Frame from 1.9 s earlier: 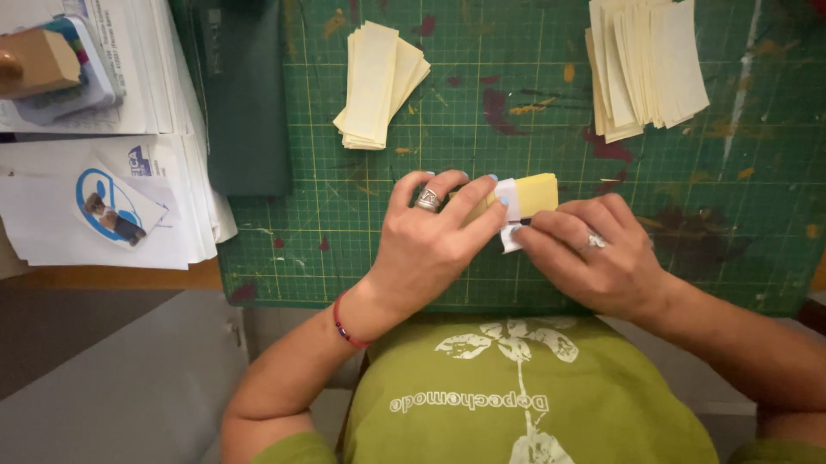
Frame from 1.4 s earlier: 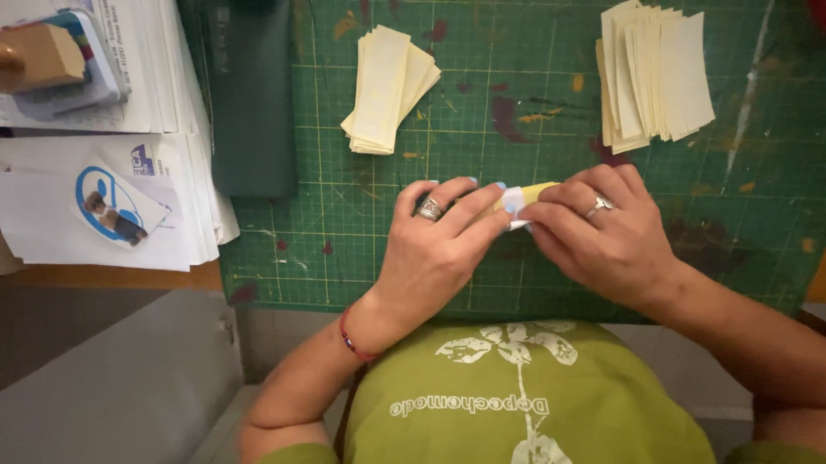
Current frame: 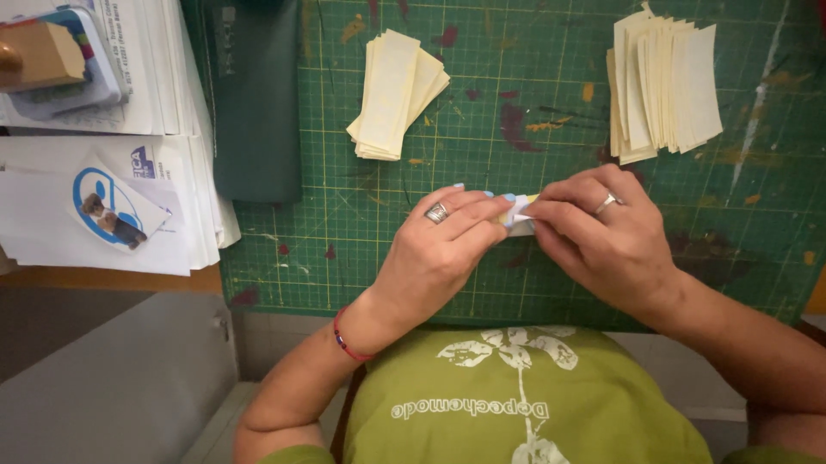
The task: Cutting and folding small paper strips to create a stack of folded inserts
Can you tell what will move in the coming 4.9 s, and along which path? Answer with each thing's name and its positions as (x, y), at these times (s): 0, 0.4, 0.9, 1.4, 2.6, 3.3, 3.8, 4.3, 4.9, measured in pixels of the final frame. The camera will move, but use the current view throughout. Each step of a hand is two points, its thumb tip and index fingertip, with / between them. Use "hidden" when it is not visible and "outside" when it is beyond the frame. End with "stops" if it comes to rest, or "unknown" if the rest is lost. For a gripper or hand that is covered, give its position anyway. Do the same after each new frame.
yellow strip bundle with white band: (520, 213) (518, 212) (518, 213) (517, 213) (525, 223) (664, 53) outside outside outside
left hand: (498, 227)/(501, 232) (499, 230)/(500, 234) (496, 227)/(499, 235) (494, 227)/(518, 222) (505, 237)/(519, 237) (490, 247)/(504, 226) (477, 258)/(485, 247) (475, 264)/(483, 252) (489, 263)/(502, 239)
right hand: (534, 215)/(535, 209) (531, 214)/(535, 206) (529, 208)/(535, 206) (527, 205)/(536, 203) (525, 234)/(517, 198) unknown

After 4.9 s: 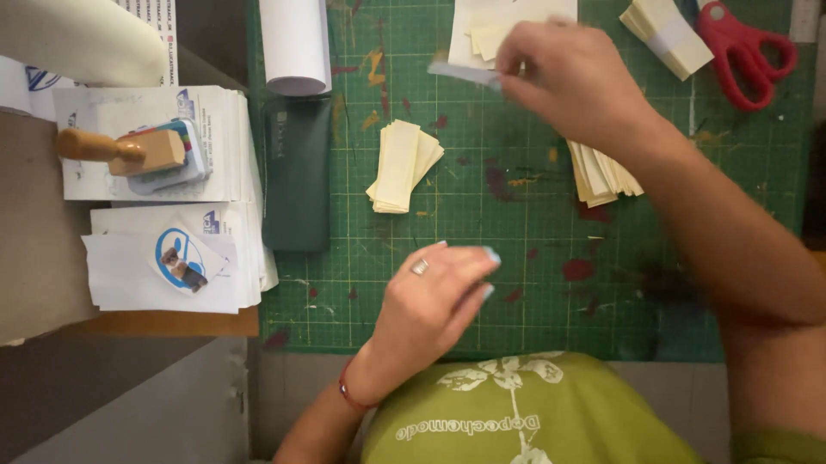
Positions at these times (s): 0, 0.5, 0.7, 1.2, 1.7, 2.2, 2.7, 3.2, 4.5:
white paper strip: (475, 76) (565, 215) (569, 228) (519, 257) (507, 280) (512, 284) (512, 283) (510, 284) (521, 305)
left hand: (486, 285)/(492, 263) (518, 270)/(523, 264) (503, 265)/(507, 258) (489, 280)/(501, 268) (500, 283)/(504, 274) (506, 289)/(511, 283) (503, 288)/(509, 282) (505, 289)/(509, 283) (505, 295)/(513, 288)
right hand: (504, 79)/(506, 75) (557, 249)/(571, 220) (510, 307)/(512, 295) (517, 278)/(514, 271) (519, 285)/(513, 279) (516, 292)/(517, 286) (517, 284)/(515, 281) (516, 292)/(514, 285) (517, 298)/(514, 284)

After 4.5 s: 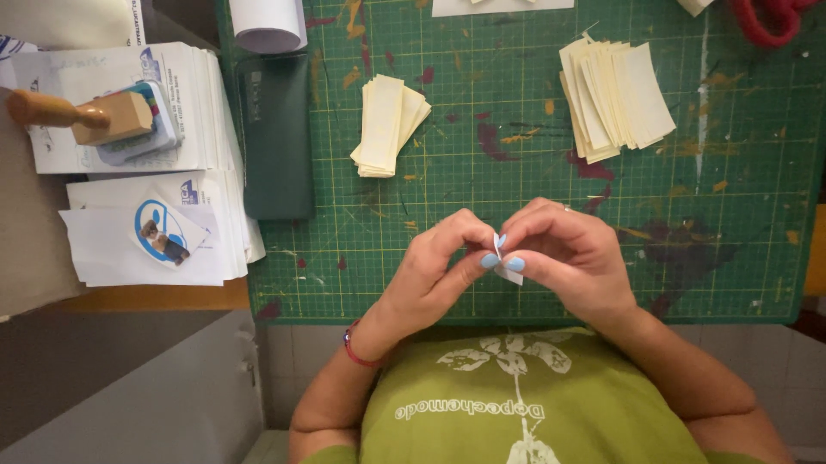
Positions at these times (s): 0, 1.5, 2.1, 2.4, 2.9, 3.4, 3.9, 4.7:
white paper strip: (506, 264) (505, 267) (502, 267) (501, 269) (499, 270) (498, 270) (497, 273) (490, 274)
right hand: (506, 259)/(503, 245) (511, 244)/(505, 235) (504, 256)/(503, 240) (506, 251)/(503, 241) (505, 249)/(502, 244) (506, 253)/(501, 243) stops

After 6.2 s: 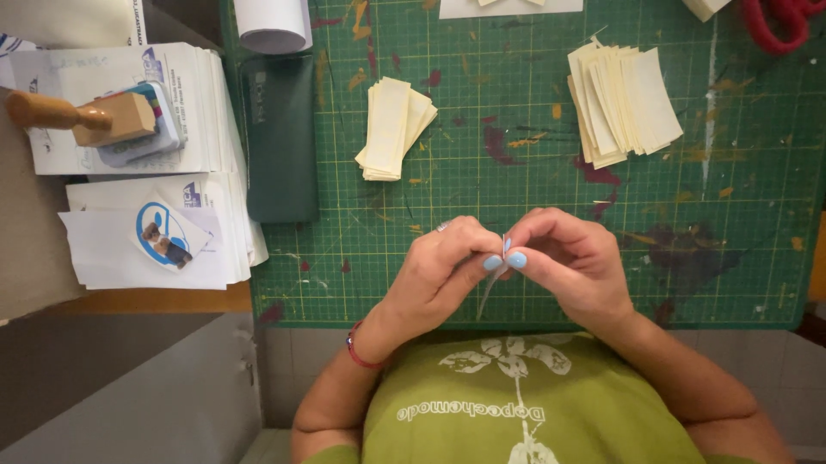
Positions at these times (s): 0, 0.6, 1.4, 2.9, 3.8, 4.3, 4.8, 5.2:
white paper strip: (492, 280) (490, 277) (486, 279) (507, 282) (509, 259) (508, 261) (507, 259) (520, 298)
left hand: (496, 259)/(512, 254) (496, 257)/(511, 251) (494, 258)/(512, 251) (497, 257)/(511, 255) (497, 259)/(507, 258) (498, 260)/(507, 258) (471, 244)/(485, 246) (483, 246)/(488, 252)
right hand: (508, 259)/(505, 252) (508, 257)/(506, 249) (509, 253)/(511, 252) (514, 254)/(511, 250) (511, 262)/(506, 254) (512, 255)/(506, 255) (523, 252)/(521, 250) (508, 265)/(503, 216)

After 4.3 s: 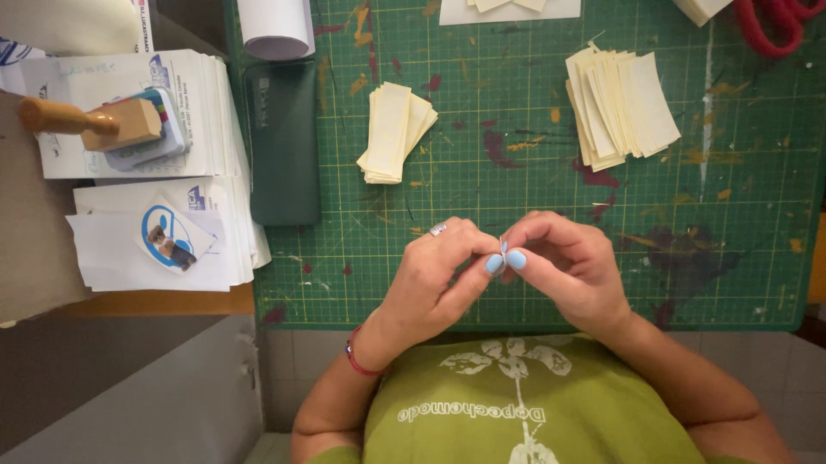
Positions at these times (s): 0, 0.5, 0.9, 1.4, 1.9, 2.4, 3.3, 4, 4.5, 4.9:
white paper strip: (503, 258) (498, 250) (504, 274) (516, 281) (509, 282) (516, 248) (555, 207) (553, 231) stops
left hand: (498, 262)/(507, 260) (471, 245)/(485, 248) (483, 248)/(488, 254) (487, 241)/(494, 244) (513, 264)/(519, 224) (502, 248)/(512, 239) (510, 231)/(531, 212) (522, 208)/(531, 206) (571, 189)/(595, 129) (581, 191)/(598, 136)
right hand: (512, 257)/(506, 257) (522, 254)/(521, 252) (508, 267)/(502, 218) (516, 261)/(517, 266) (533, 254)/(532, 258) (522, 243)/(534, 236) (565, 255)/(564, 268) (689, 127)/(698, 80) (643, 100)/(645, 47) (602, 96)/(672, 29)

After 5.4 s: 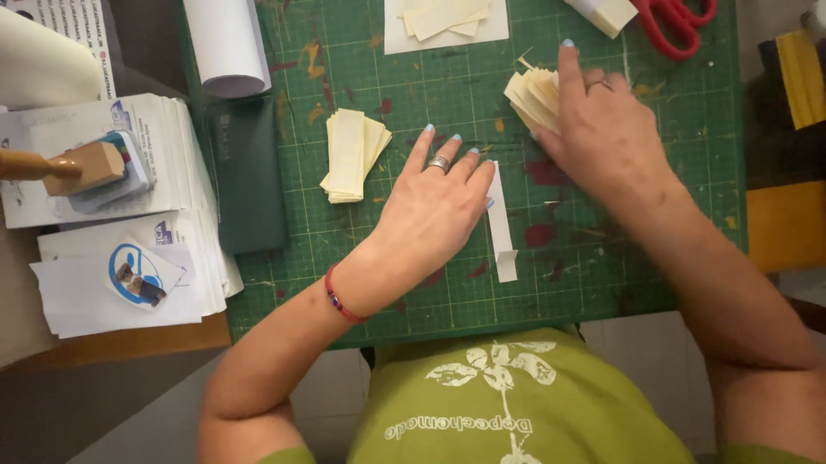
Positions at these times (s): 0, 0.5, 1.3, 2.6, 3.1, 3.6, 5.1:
large stack of yellow paper strips: (538, 101) (545, 96) (587, 80) (566, 143) (542, 122) stops
left hand: (487, 194)/(482, 170) (508, 193)/(509, 156) (526, 154)/(555, 108) (508, 163)/(555, 125) (479, 140)/(475, 68) (487, 151)/(493, 94) (496, 133)/(488, 121)
right hand: (539, 132)/(570, 47) (560, 127)/(566, 56) (605, 117)/(602, 46) (617, 127)/(606, 90) (558, 137)/(553, 112) (555, 137)/(548, 106) (590, 108)/(582, 57)

